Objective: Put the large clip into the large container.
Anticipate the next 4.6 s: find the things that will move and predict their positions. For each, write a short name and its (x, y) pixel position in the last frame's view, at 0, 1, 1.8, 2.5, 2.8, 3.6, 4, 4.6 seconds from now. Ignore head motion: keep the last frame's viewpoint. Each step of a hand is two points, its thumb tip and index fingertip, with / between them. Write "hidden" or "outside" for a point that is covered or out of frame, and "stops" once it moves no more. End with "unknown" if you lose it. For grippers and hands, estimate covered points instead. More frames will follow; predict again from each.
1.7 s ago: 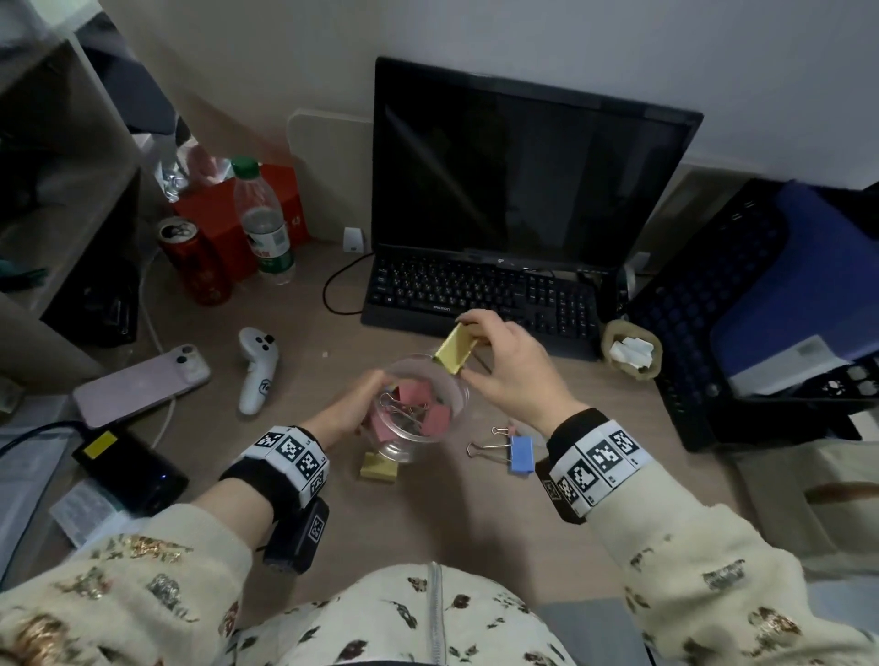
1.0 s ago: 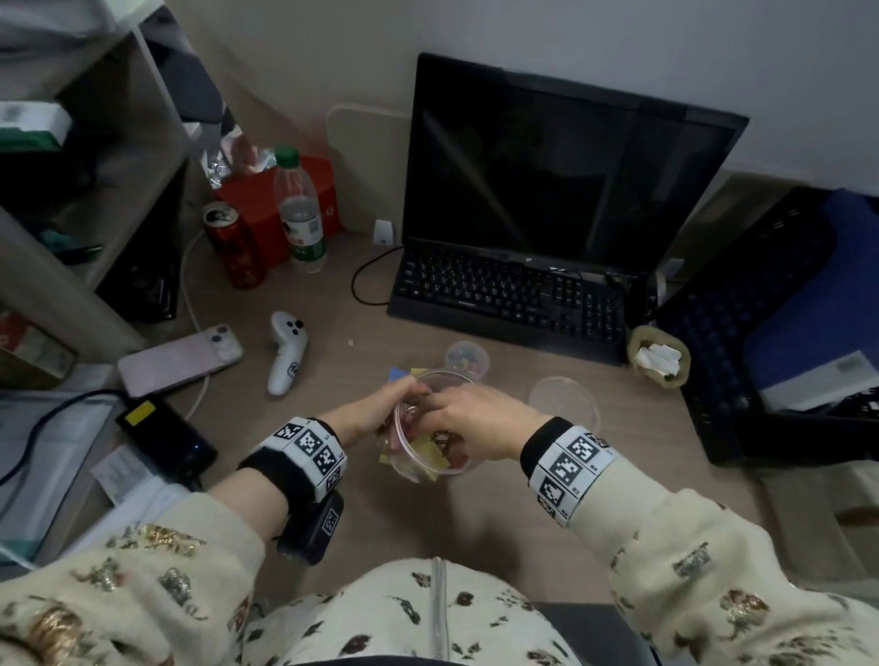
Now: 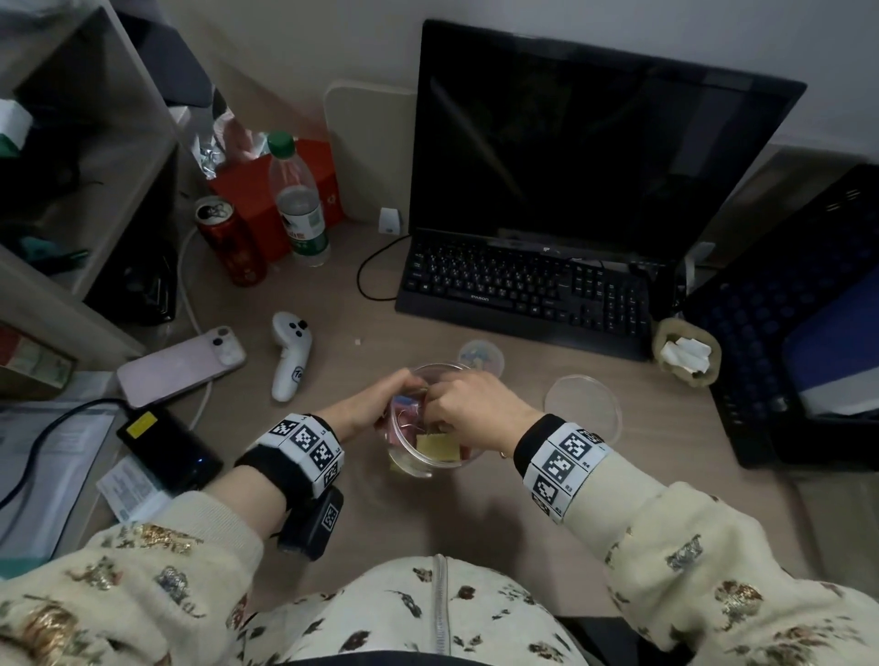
large clear plastic container: (429, 423) (377, 389) (419, 400) (438, 425) (434, 419) (362, 390) (363, 389) (379, 396)
large yellow binder clip: (438, 448) (386, 411) (422, 426) (450, 448) (444, 443) (373, 412) (375, 410) (388, 420)
large yellow binder clip: hidden (429, 468) (504, 375) (435, 396) (418, 406) (338, 383) (339, 381) (354, 387)
large yellow binder clip: hidden (439, 377) (439, 377) (439, 377) (439, 377) (439, 377) (439, 392) (439, 403)
left hand: (426, 370)/(437, 401) (341, 366)/(370, 379) (384, 372)/(407, 399) (420, 378)/(442, 397) (412, 383)/(436, 403) (329, 366)/(357, 378) (329, 366)/(358, 375) (342, 371)/(370, 381)
right hand: (442, 428)/(433, 426) (436, 488)/(419, 446) (486, 380)/(495, 364) (419, 371)/(445, 400) (417, 374)/(424, 401) (449, 422)/(448, 394) (427, 433)/(432, 431) (444, 419)/(453, 382)

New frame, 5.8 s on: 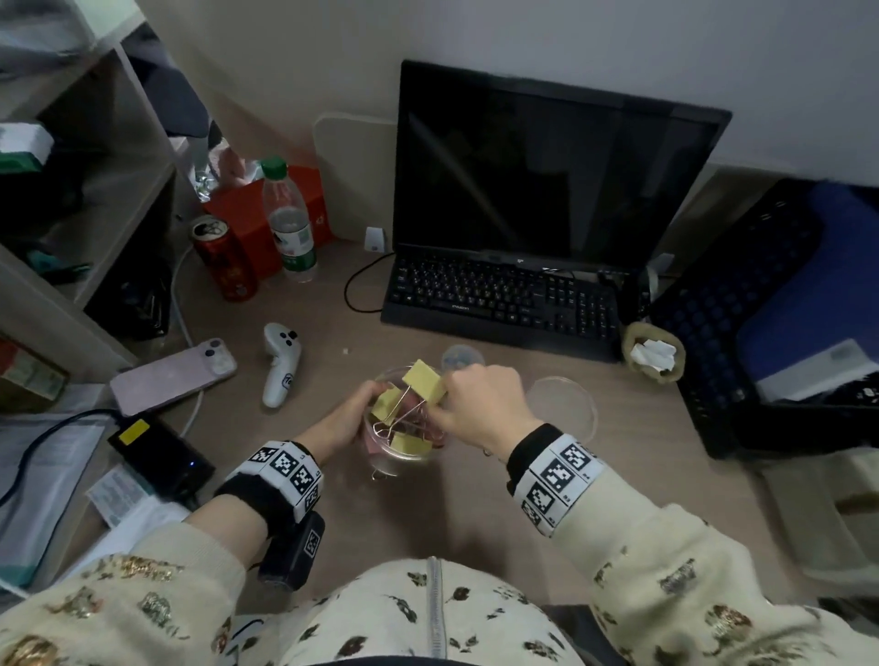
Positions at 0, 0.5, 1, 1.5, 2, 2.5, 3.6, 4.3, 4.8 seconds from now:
large clear plastic container: (404, 419) (422, 414) (423, 411) (424, 410) (420, 406) (420, 404) (424, 414) (422, 403) (414, 409)
large yellow binder clip: (409, 444) (428, 440) (432, 438) (426, 436) (424, 432) (424, 429) (437, 435) (439, 429) (430, 437)
large yellow binder clip: (387, 404) (406, 403) (407, 402) (401, 399) (397, 396) (396, 392) (407, 402) (405, 383) (395, 394)
large yellow binder clip: (424, 380) (443, 386) (422, 391) (437, 401) (432, 395) (431, 392) (416, 386) hidden hidden
large blue binder clip: (539, 446) (539, 446) (539, 446) (539, 446) (524, 455) (510, 463) (441, 412) (401, 409) (402, 424)
left hand: (381, 382)/(407, 404) (408, 378)/(419, 398) (405, 377)/(413, 399) (400, 381)/(405, 404) (384, 386)/(398, 406) (385, 382)/(400, 400) (405, 381)/(418, 399) (399, 373)/(411, 402) (397, 377)/(404, 395)
right hand: (428, 396)/(454, 397) (448, 399)/(462, 391) (437, 403)/(437, 380) (484, 370)/(491, 370) (530, 459)/(522, 428) (498, 441)/(507, 428) (420, 361)/(442, 375) (426, 354)/(425, 384) (419, 392)/(426, 391)

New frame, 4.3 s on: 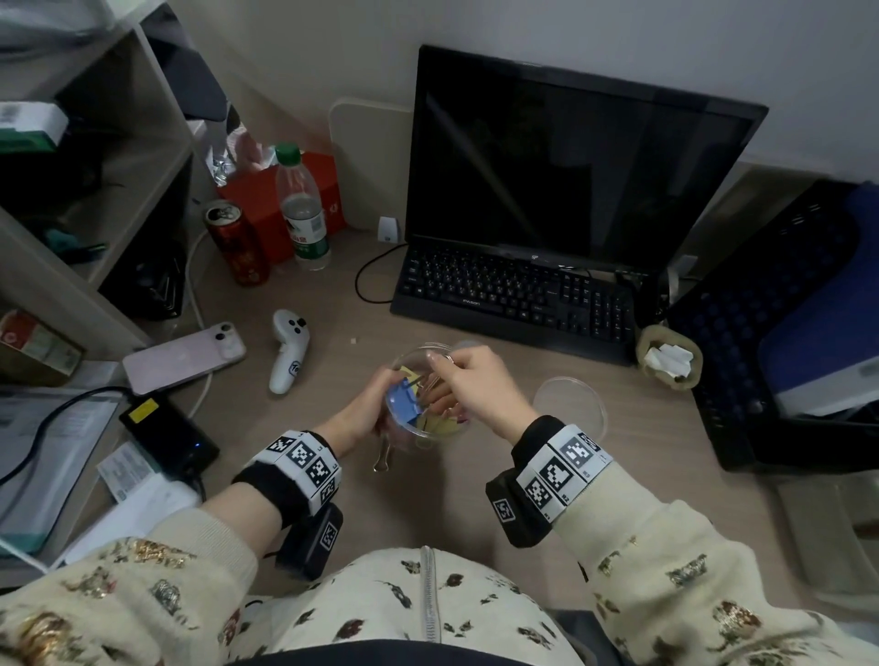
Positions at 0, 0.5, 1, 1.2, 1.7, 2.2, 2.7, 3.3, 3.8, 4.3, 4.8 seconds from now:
large clear plastic container: (424, 398) (415, 405) (357, 380) (354, 387) (358, 397) (371, 396) (408, 400) (419, 410) (424, 415) (432, 417) (432, 417)
large yellow binder clip: (441, 426) (431, 433) (374, 403) (368, 413) (372, 421) (385, 420) (421, 424) (432, 433) hidden hidden hidden
large yellow binder clip: (408, 378) (397, 388) (326, 373) (324, 379) (328, 387) (341, 385) (380, 388) (391, 399) (402, 413) (404, 405) hidden
large yellow binder clip: hidden hidden (366, 366) (363, 375) (368, 384) (381, 383) (419, 387) (425, 395) (432, 400) stops
large blue binder clip: (402, 404) (403, 419) (341, 399) (336, 406) (340, 417) (353, 416) (393, 417) (404, 427) (414, 433) stops
large blue binder clip: hidden hidden (396, 416) (393, 422) (403, 437) (457, 446) (504, 410) (469, 392) (440, 420) (447, 432) (447, 432)
left hand: (403, 367)/(414, 396) (401, 371)/(407, 389) (314, 363)/(341, 378) (316, 367)/(338, 370) (316, 376)/(342, 387) (327, 376)/(355, 385) (374, 375)/(396, 400) (400, 396)/(405, 396) (391, 386)/(404, 415) (426, 393)/(405, 352) (446, 408)/(435, 360)
right hand: (431, 349)/(428, 380) (422, 387)/(430, 386) (429, 438)/(416, 406) (414, 455)/(390, 412) (414, 450)/(403, 424) (459, 459)/(463, 439) (486, 424)/(499, 402) (438, 400)/(466, 385) (421, 414)/(461, 409) (499, 378)/(513, 380) (539, 409)/(567, 381)

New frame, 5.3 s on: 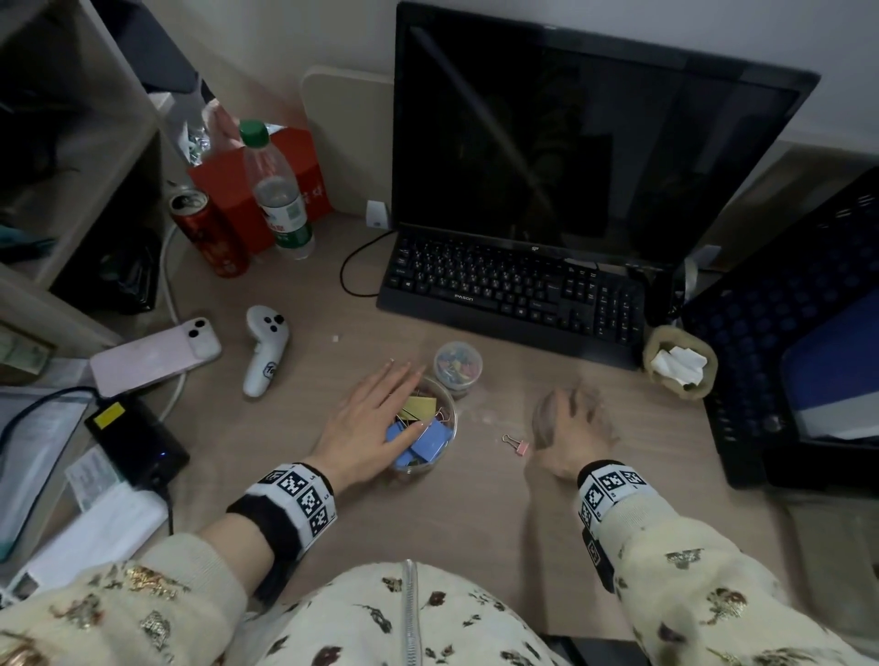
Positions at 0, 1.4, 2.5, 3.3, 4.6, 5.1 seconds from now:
large clear plastic container: (419, 427) (419, 427) (402, 424) (393, 419) (386, 437) (387, 429)
large clear round lid: (566, 419) (403, 420) (402, 421) (392, 416) (383, 433) (382, 425)
large blue binder clip: (431, 441) (431, 441) (415, 446) hidden (400, 459) hidden
left hand: (423, 421)/(419, 367) (379, 388)/(385, 397) (383, 384)/(378, 406) (367, 383)/(381, 396) (398, 484)/(399, 394) (395, 456)/(392, 387)
right hand: (530, 452)/(555, 395) (411, 394)/(441, 355) (423, 398)/(424, 373) (365, 450)/(391, 368) (382, 484)/(363, 396) (354, 461)/(379, 380)

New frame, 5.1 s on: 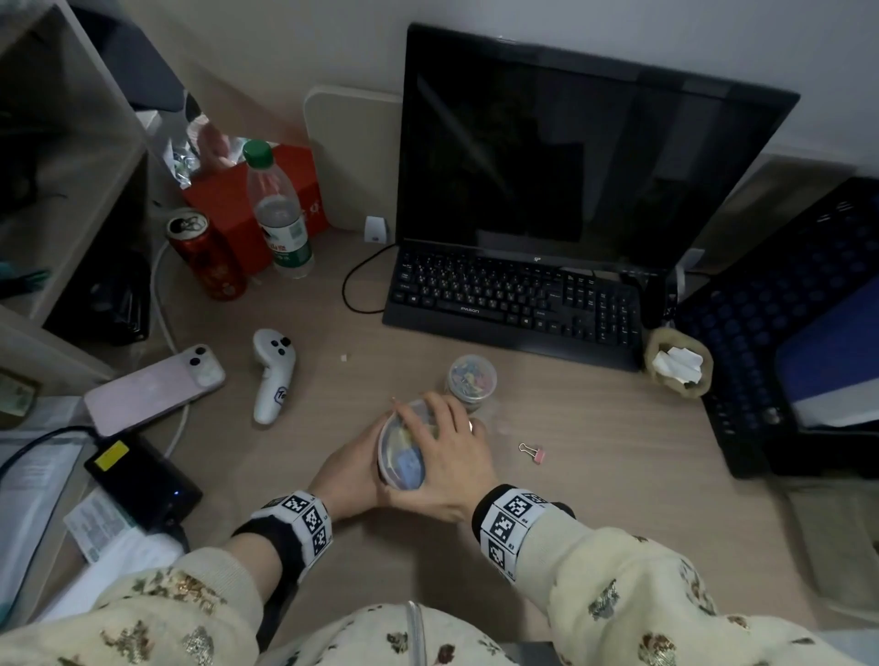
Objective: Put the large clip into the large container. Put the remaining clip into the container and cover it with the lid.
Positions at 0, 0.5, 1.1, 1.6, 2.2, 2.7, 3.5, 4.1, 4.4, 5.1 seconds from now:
large clear plastic container: (411, 449) (416, 457) (587, 388) (567, 381) (584, 386) stops
large clear round lid: (411, 446) (417, 455) (599, 383) (577, 374) (593, 379) stops
small clear tub of little clips: (471, 382) (471, 382) (473, 384) (471, 379) (474, 407) (460, 447) (433, 443) (441, 432) (442, 435) (449, 436)
small clear round lid: (471, 378) (471, 378) (474, 378) (473, 375) (477, 403) (468, 443) (488, 502) (481, 495) stops
large blue binder clip: (408, 467) (415, 476) (591, 398) (568, 389) stops
small pink binder clip: (536, 453) (536, 453) (536, 453) (536, 453) (536, 453) (536, 453) (536, 453) (530, 451) (520, 442) (491, 417)
left hand: (421, 476)/(413, 406) (419, 513)/(416, 421) (468, 418)/(449, 364) (492, 410)/(463, 353) (485, 446)/(465, 405) (477, 488)/(463, 441) (449, 475)/(435, 415) (456, 462)/(445, 404) (458, 466)/(447, 409) (467, 469)/(456, 409)
right hand: (383, 484)/(400, 400) (420, 516)/(405, 408) (588, 428)/(592, 336) (560, 423)/(572, 331) (455, 420)/(494, 390) (456, 473)/(466, 419) (479, 536)/(489, 467) (524, 453)/(532, 453) (527, 455)/(543, 452) (485, 421)/(498, 423)

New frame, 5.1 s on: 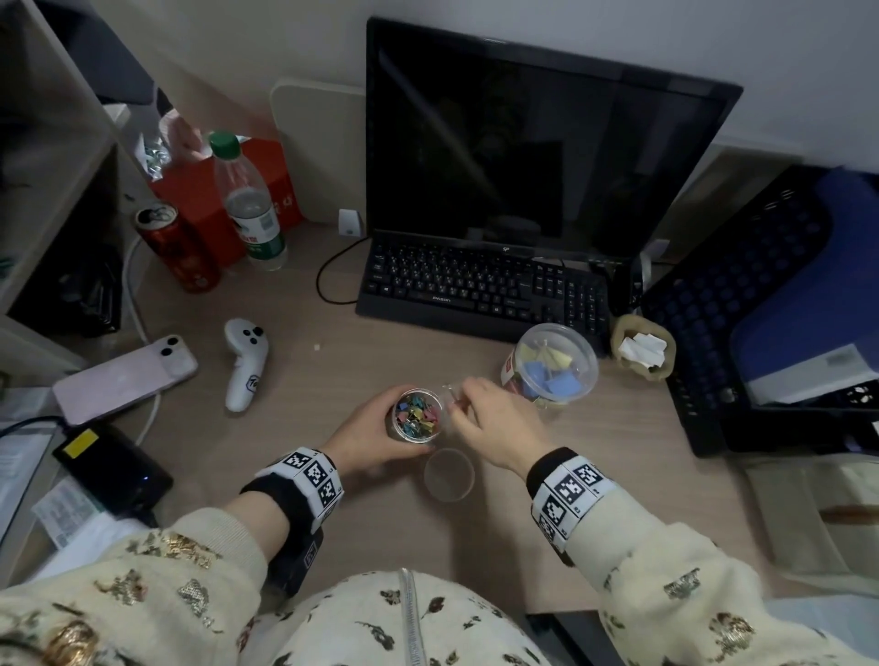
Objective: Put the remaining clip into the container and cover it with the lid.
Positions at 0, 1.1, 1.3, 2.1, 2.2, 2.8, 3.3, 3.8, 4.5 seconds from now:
large clear plastic container: (549, 368) (549, 368) (549, 368) (549, 368) (549, 368) (549, 368) (549, 368) (549, 368) (498, 362)
large clear round lid: (556, 361) (556, 361) (556, 361) (556, 361) (556, 361) (556, 361) (556, 361) (556, 361) (503, 357)
small clear tub of little clips: (416, 417) (387, 419) (392, 427) (385, 412) (380, 410) (383, 405) (414, 389) (426, 375) (418, 358)
small clear round lid: (449, 474) (433, 475) (454, 417) (387, 410) (382, 408) (381, 399) (415, 383) (429, 369) (420, 350)
left hand: (434, 449)/(424, 393) (404, 450)/(390, 398) (411, 458)/(399, 406) (411, 447)/(400, 387) (411, 442)/(405, 394) (396, 430)/(395, 362) (425, 427)/(422, 355) (441, 407)/(435, 359) (440, 384)/(403, 332)
right hand: (449, 401)/(464, 404) (435, 465)/(446, 455) (449, 400)/(451, 396) (390, 422)/(380, 391) (388, 417)/(376, 386) (391, 399)/(371, 382) (396, 406)/(395, 339) (408, 390)/(420, 335) (465, 377)/(491, 317)

